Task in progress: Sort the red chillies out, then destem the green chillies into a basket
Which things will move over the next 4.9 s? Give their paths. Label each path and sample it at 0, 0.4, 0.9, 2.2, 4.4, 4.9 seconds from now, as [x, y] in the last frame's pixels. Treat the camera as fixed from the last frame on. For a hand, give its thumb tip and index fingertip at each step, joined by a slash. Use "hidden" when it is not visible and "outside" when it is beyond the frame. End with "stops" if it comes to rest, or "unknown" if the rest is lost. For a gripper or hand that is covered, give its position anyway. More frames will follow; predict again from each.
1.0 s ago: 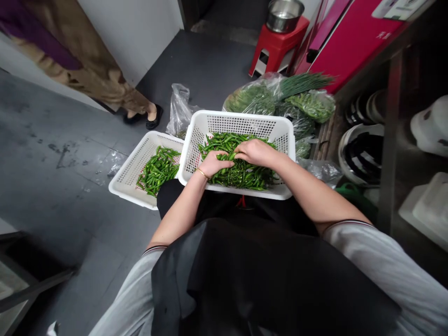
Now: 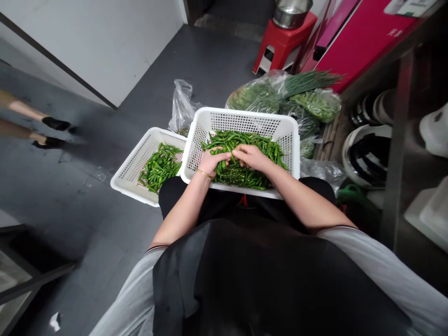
left hand: [234, 154]/[228, 157] [238, 155]/[231, 152] [236, 160]/[230, 155] [233, 166]/[232, 158] [229, 162]/[229, 167] unknown
right hand: [232, 152]/[232, 159] [237, 168]/[241, 170] [235, 149]/[235, 152] [237, 166]/[242, 166] [226, 168]/[226, 170] unknown

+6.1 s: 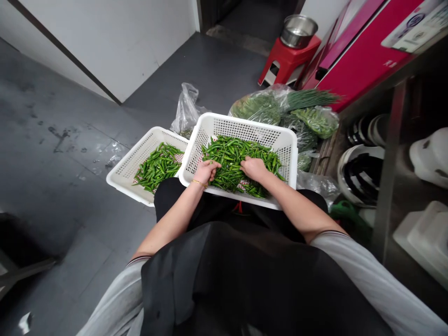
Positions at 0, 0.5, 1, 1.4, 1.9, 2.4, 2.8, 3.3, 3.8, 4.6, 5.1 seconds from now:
bunch of green chillies: [212, 172] [227, 183] [220, 175] [224, 174] [216, 166] [233, 169] [245, 168] [235, 166] [236, 176] [222, 169] [229, 177]
left hand: [221, 162]/[219, 166] [235, 183]/[230, 186] [234, 175]/[226, 179] [238, 165]/[233, 172] [230, 165]/[226, 165] [247, 174]/[241, 172] [259, 167]/[247, 173] [247, 173]/[241, 168] [249, 180]/[244, 186] [236, 174]/[236, 171] [242, 172]/[238, 175]
right hand: [241, 168]/[244, 168] [233, 176]/[238, 187] [247, 168]/[253, 166] [254, 174]/[255, 175] [238, 167]/[238, 166] [241, 166]/[237, 165] [256, 153]/[252, 151] [246, 161]/[244, 163] [244, 170]/[244, 175] [258, 172]/[259, 171] [262, 171]/[261, 170]

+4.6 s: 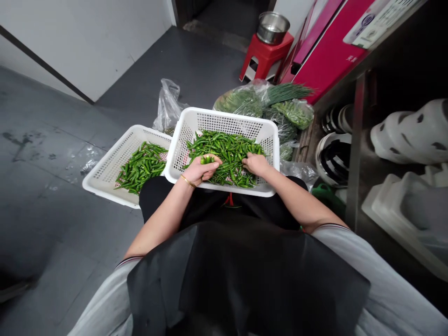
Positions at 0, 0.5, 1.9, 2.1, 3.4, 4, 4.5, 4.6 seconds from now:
bunch of green chillies: [207, 161] [215, 170] [219, 159] [221, 162] [209, 171] [210, 161] [209, 156] [215, 159]
left hand: [221, 166]/[222, 163] [227, 163]/[224, 166] [233, 166]/[223, 159] [235, 169]/[224, 160] [215, 174]/[214, 166] [219, 161]/[216, 157] [222, 162]/[217, 157] [227, 164]/[223, 159]
right hand: [245, 164]/[245, 164] [248, 163]/[246, 162] [229, 164]/[235, 166] [226, 164]/[236, 168] unknown

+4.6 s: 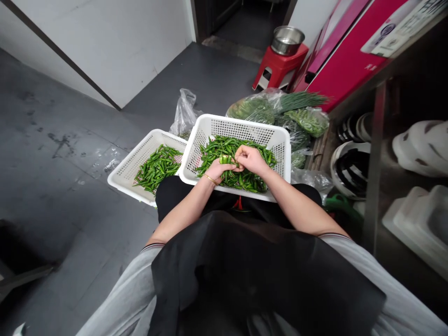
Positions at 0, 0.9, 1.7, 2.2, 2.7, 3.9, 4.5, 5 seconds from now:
bunch of green chillies: [227, 161] [229, 168] [230, 163] [228, 170] [163, 146] hidden hidden hidden
bunch of green chillies: hidden hidden hidden hidden hidden [224, 167] [215, 168] [220, 158]
left hand: [238, 167]/[234, 162] [241, 170]/[237, 167] [239, 165]/[233, 162] [235, 181]/[233, 174] [174, 151]/[163, 141] [230, 171]/[230, 169] [223, 165]/[224, 165] [232, 158]/[230, 161]
right hand: [232, 159]/[236, 158] [236, 159]/[240, 163] [235, 155]/[233, 161] [231, 166]/[239, 174] [251, 177]/[251, 175] [236, 179]/[239, 180] [236, 177]/[239, 177] [238, 162]/[241, 168]

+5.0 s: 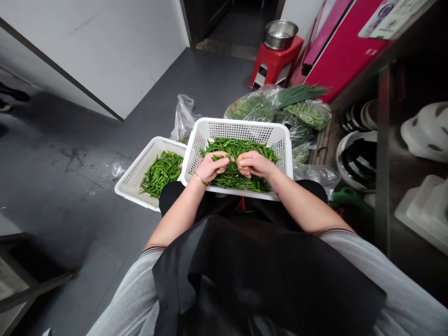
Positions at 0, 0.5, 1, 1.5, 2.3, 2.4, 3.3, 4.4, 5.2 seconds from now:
bunch of green chillies: [218, 161] [216, 168] [220, 172] [210, 173] [206, 164] [202, 164] [193, 174] [183, 175] [193, 173]
left hand: [229, 161]/[228, 163] [231, 168]/[224, 169] [231, 167]/[224, 171] [216, 166]/[215, 167] [217, 162]/[214, 163] [213, 162]/[211, 164] [205, 171]/[199, 177] [191, 174]/[190, 173] [201, 166]/[201, 170]
right hand: [237, 164]/[241, 169] [237, 176]/[239, 176] [230, 175]/[235, 182] [231, 179]/[234, 184] [223, 177]/[225, 175] [222, 180]/[224, 179] [214, 162]/[220, 164] [215, 163]/[216, 164] [213, 161]/[213, 161]

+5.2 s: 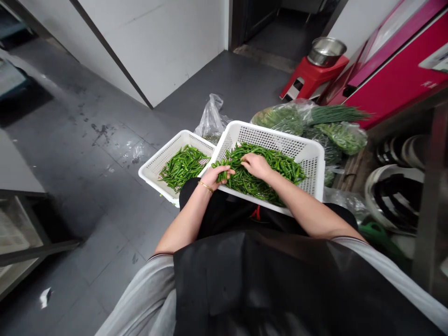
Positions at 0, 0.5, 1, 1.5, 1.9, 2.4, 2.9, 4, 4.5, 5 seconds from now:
bunch of green chillies: [222, 172] [239, 175] [239, 178] [243, 175] [240, 176] [245, 165] [236, 175] [249, 181] [242, 164] [251, 175]
left hand: [231, 167]/[230, 170] [244, 182]/[243, 180] [253, 185]/[241, 184] [254, 168]/[253, 169] [250, 170]/[249, 170] [262, 168]/[251, 162] [247, 171]/[245, 169] [264, 184]/[258, 183] [252, 166]/[249, 164] [263, 169]/[258, 170]
right hand: [241, 164]/[239, 163] [248, 170]/[248, 182] [269, 167]/[271, 165] [277, 173]/[277, 172] [263, 172]/[265, 174] [261, 181]/[260, 183] [282, 164]/[279, 167] [259, 175]/[259, 180] [269, 157]/[267, 159] [264, 164]/[265, 167]

